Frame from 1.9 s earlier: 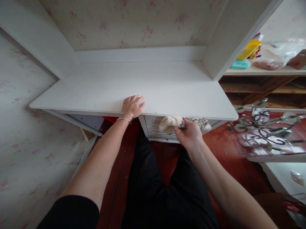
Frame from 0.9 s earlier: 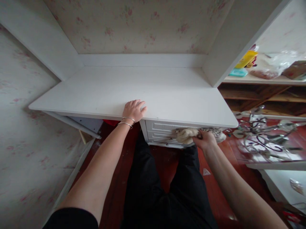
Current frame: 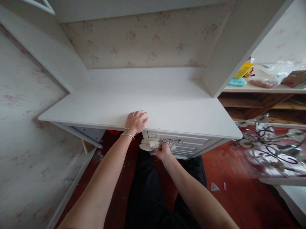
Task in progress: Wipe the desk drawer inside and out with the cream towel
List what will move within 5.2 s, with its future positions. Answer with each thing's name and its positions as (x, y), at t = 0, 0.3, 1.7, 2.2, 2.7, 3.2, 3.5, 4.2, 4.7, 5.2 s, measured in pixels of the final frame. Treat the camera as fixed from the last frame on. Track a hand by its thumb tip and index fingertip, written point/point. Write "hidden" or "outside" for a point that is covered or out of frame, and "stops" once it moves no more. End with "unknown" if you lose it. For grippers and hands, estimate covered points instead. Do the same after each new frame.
cream towel with dark pattern: (157, 145) hidden (200, 147) (177, 142) (157, 145) (206, 145) (191, 142) (175, 147) (206, 144) (176, 107)

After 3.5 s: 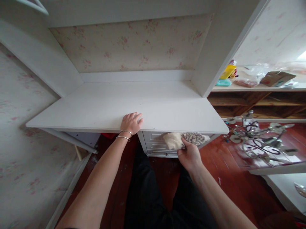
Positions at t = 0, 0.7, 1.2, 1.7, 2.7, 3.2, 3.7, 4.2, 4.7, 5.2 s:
cream towel with dark pattern: (184, 140) (170, 146) (197, 140) (168, 107) (155, 107) stops
right hand: (180, 139)/(179, 133) (171, 144)/(171, 138) (196, 139)/(196, 133) (173, 104)/(169, 98) (212, 116)/(217, 114) (213, 116)/(215, 116) stops

